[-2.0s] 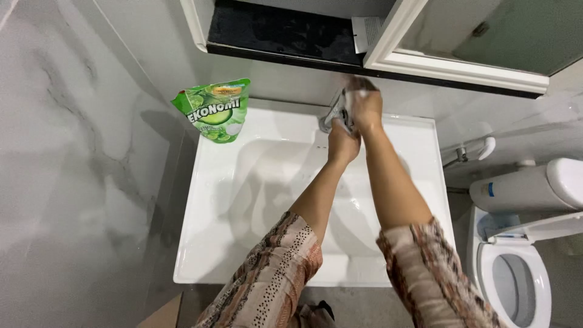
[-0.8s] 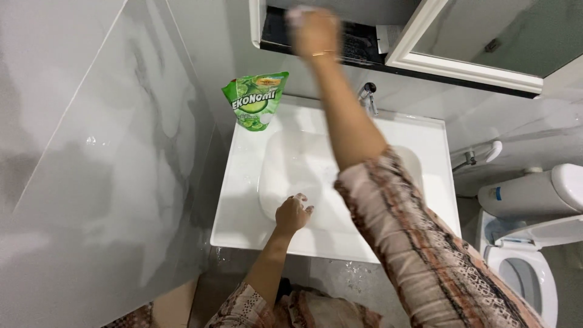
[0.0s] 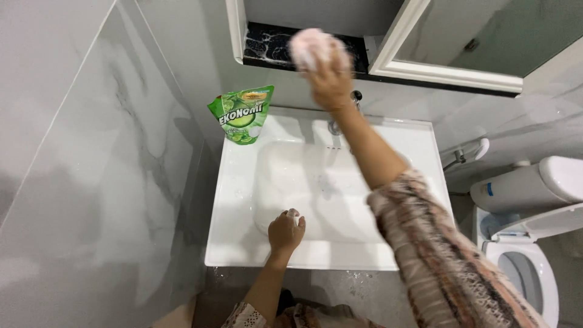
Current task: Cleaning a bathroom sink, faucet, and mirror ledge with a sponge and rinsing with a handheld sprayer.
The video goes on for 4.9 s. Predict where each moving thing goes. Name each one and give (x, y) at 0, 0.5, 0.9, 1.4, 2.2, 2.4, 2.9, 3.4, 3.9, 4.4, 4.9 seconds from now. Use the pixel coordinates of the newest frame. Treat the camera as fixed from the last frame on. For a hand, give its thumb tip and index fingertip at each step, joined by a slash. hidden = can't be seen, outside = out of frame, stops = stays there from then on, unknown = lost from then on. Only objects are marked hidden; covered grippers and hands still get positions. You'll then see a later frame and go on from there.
green Ekonomi dish soap pouch: (242, 114) (242, 114) (242, 114) (242, 114) (243, 119) (233, 141) (208, 240) (210, 212) (206, 206) (208, 198) (210, 167)
pink sponge: (312, 47) (407, 73) (395, 87) (359, 87) (342, 83) (285, 78) (294, 65) (252, 24) (252, 38) (254, 123) (308, 179)
left hand: (301, 218)/(296, 215) (304, 217)/(297, 215) (300, 217)/(292, 215) (298, 213)/(289, 211) (234, 125)/(207, 110) (224, 152)/(217, 154) (196, 250)/(194, 245) (203, 228)/(201, 225) (200, 221)/(200, 220) (211, 215)/(206, 212) (216, 185)/(205, 188)
right hand: (308, 65)/(300, 51) (381, 91)/(383, 82) (396, 83)/(426, 85) (375, 77)/(375, 91) (349, 73)/(351, 78) (289, 64)/(290, 65) (308, 59)/(300, 67) (214, 48)/(249, 27) (246, 70)/(250, 46) (245, 136)/(252, 130) (305, 185)/(304, 177)

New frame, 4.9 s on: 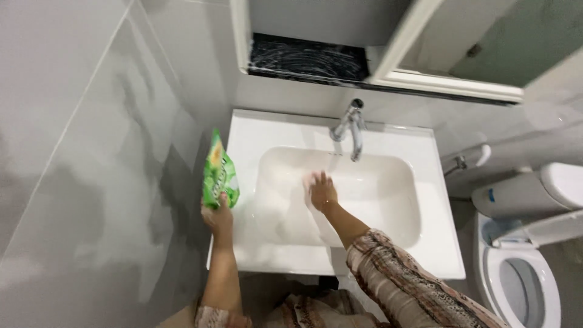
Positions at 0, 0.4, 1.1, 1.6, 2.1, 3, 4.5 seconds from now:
green Ekonomi dish soap pouch: (218, 175) (362, 197) outside outside outside hidden hidden
pink sponge: (313, 185) (349, 221) (349, 221) (349, 221) (349, 221) (293, 206) (251, 130)
left hand: (223, 192)/(212, 195) (346, 211)/(339, 200) (497, 205)/(492, 196) (458, 206)/(445, 217) (312, 206)/(309, 202) (256, 190)/(234, 166) (250, 169)/(227, 150)
right hand: (310, 191)/(309, 183) (382, 221)/(389, 192) (569, 171)/(561, 171) (543, 194)/(543, 195) (373, 207)/(385, 182) (288, 221)/(283, 204) (242, 145)/(247, 130)

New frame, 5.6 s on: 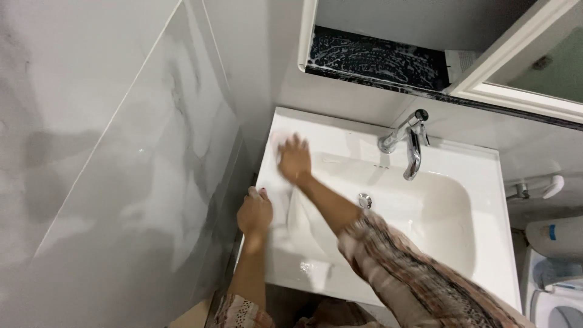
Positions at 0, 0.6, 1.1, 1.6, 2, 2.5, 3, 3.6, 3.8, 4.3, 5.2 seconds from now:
pink sponge: (285, 143) (282, 205) (396, 196) (357, 167) (363, 165) (409, 186) (311, 173) (439, 260) (461, 216) (402, 153) (387, 254)
left hand: (262, 190)/(251, 190) (258, 207)/(244, 213) (261, 207)/(243, 210) (261, 209)/(239, 211) (261, 209)/(241, 215) (262, 210)/(241, 216) (262, 207)/(240, 212) (262, 208)/(241, 215) (260, 206)/(235, 212) (261, 209)/(238, 218) (259, 224)/(241, 219)
right hand: (282, 158)/(281, 146) (278, 225)/(280, 216) (387, 203)/(394, 197) (346, 175)/(352, 167) (337, 165)/(344, 160) (405, 199)/(400, 189) (299, 183)/(308, 173) (436, 274)/(436, 263) (459, 236)/(455, 216) (409, 162)/(411, 145) (381, 269)/(384, 258)

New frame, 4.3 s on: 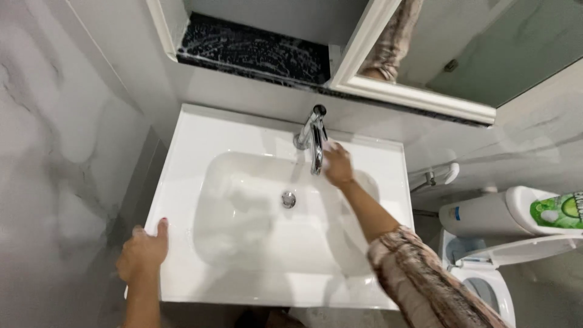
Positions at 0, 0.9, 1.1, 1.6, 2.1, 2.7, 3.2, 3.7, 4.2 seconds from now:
pink sponge: (329, 152) (310, 254) (208, 243) (290, 242) (317, 236) stops
white handheld sprayer with hose: (452, 173) (452, 173) (452, 173) (452, 173) (452, 173) (448, 167) (461, 189) (344, 209) (312, 219)
left hand: (165, 222)/(140, 234) (165, 238)/(148, 233) (187, 265)/(159, 248) (291, 277)/(274, 249) (350, 253)/(333, 219) (405, 210)/(392, 197) (413, 218)/(402, 204) (320, 207)/(345, 193) (329, 225)/(326, 227)
right hand: (333, 160)/(334, 144) (297, 271)/(302, 260) (191, 274)/(198, 256) (289, 247)/(300, 242) (353, 259)/(341, 243) (436, 169)/(450, 169) (449, 190)/(463, 182) (337, 209)/(360, 198) (313, 191)/(306, 197)

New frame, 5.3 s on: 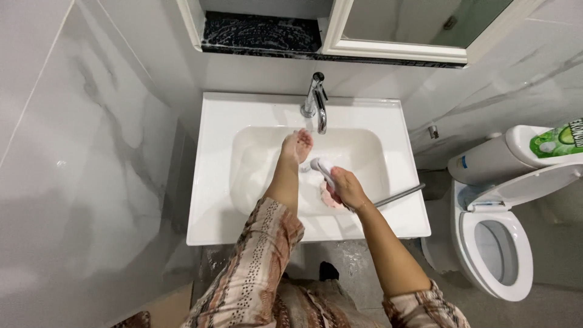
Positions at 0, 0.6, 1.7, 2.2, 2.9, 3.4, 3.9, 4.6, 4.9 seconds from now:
white handheld sprayer with hose: (323, 171) (331, 170) (369, 115) (360, 117) (369, 106) (378, 105) (383, 107) (409, 112) (371, 133)
left hand: (295, 128)/(302, 129) (308, 149)/(303, 157) (302, 163)/(288, 147) (239, 57)/(233, 45) (261, 10)/(235, 8) outside/(231, 1) (287, 33)/(260, 18) (252, 71)/(231, 69) (248, 130)/(234, 114)
right hand: (332, 167)/(329, 182) (342, 165)/(335, 181) (388, 127)/(363, 121) (382, 127)/(355, 124) (390, 118)/(361, 109) (396, 120)/(368, 111) (391, 116)/(378, 119) (420, 122)/(407, 122) (369, 137)/(370, 137)

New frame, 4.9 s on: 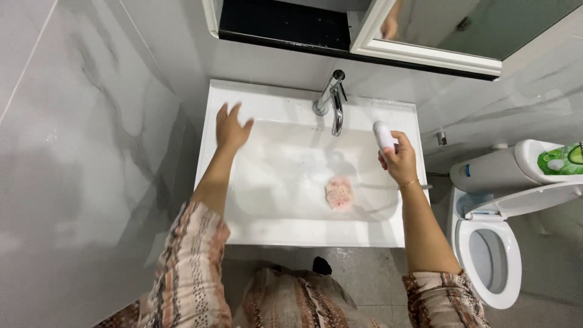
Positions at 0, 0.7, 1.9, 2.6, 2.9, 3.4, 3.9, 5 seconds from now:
white handheld sprayer with hose: (384, 138) (431, 142) (456, 154) (432, 246) (402, 251) (357, 244) (459, 199) (463, 212)
left hand: (252, 121)/(238, 103) (219, 189)/(187, 176) (296, 167)/(285, 153) (224, 199)/(199, 183) (226, 200)/(202, 186) (237, 197)/(227, 178) (272, 141)/(265, 115) (325, 109)/(321, 100)
right hand: (383, 141)/(383, 141) (419, 144)/(426, 141) (446, 155)/(452, 155) (423, 246)/(426, 248) (395, 253)/(393, 255) (346, 242)/(348, 245) (447, 196)/(450, 199) (450, 208)/(452, 213)

